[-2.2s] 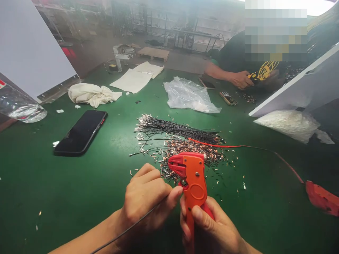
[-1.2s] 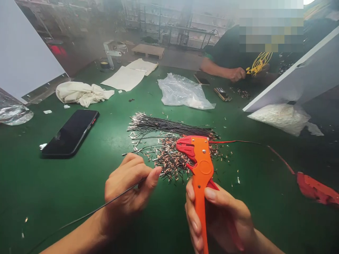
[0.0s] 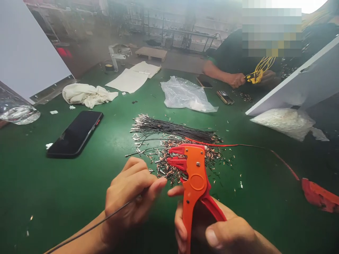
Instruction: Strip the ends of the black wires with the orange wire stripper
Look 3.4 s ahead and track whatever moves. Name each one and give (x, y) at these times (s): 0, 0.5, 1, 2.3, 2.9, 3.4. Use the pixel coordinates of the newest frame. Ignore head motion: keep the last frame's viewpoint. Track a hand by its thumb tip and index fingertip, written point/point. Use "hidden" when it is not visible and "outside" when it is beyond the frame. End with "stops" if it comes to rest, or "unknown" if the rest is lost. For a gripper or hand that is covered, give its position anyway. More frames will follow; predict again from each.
orange wire stripper: (196, 184) (193, 187) (192, 188) (193, 186) (200, 168) (202, 184)
single black wire: (109, 217) (105, 221) (129, 240) (152, 231) (132, 191) (118, 164)
left hand: (159, 178)/(160, 193) (165, 184)/(158, 207) (170, 192)/(162, 214) (171, 191)/(164, 210) (168, 191)/(163, 218) (151, 156)/(151, 176)
right hand: (210, 248)/(173, 195) (202, 228)/(176, 211) (198, 232)/(176, 214) (194, 208)/(189, 223) (201, 183)/(189, 190) (219, 225)/(186, 212)

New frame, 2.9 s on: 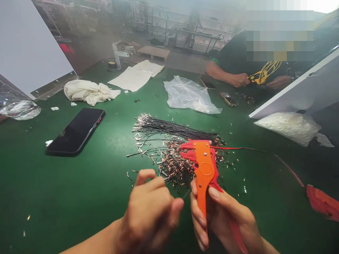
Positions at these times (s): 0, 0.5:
orange wire stripper: (206, 171) (209, 189)
single black wire: (135, 194) (121, 165)
left hand: (173, 195)/(167, 223) (156, 157)/(155, 178)
right hand: (206, 187)/(193, 194) (230, 236)/(192, 218)

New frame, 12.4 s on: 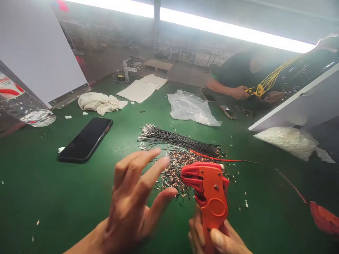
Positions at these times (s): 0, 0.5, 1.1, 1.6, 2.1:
orange wire stripper: (213, 203) (212, 200) (210, 196) (208, 201) (206, 204)
left hand: (168, 182)/(168, 166) (161, 177)/(172, 175) (158, 174)/(170, 171) (159, 176)/(171, 178) (162, 179)/(173, 182)

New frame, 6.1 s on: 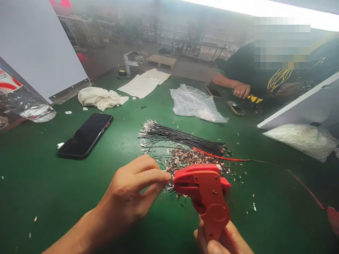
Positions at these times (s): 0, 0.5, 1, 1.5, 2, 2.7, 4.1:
orange wire stripper: hidden hidden (228, 184) (177, 209) (189, 208) (189, 208) (198, 189)
single black wire: hidden hidden (109, 167) (125, 178) (139, 189) (144, 213) (154, 170)
left hand: (164, 177)/(172, 181) (158, 171)/(167, 173) (150, 169)/(161, 172) (169, 194)/(174, 191) (184, 213)/(189, 207) (188, 231)/(190, 252) (158, 171)/(162, 173)

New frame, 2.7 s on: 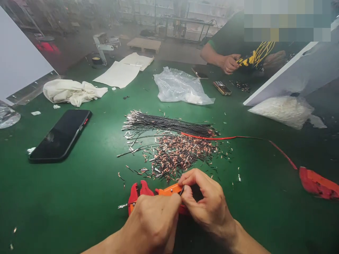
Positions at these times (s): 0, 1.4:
orange wire stripper: (167, 197) (185, 172)
single black wire: (131, 204) (134, 161)
left hand: (175, 212)/(178, 230) (139, 162)/(143, 163)
right hand: (190, 183)/(186, 189) (194, 189)/(179, 182)

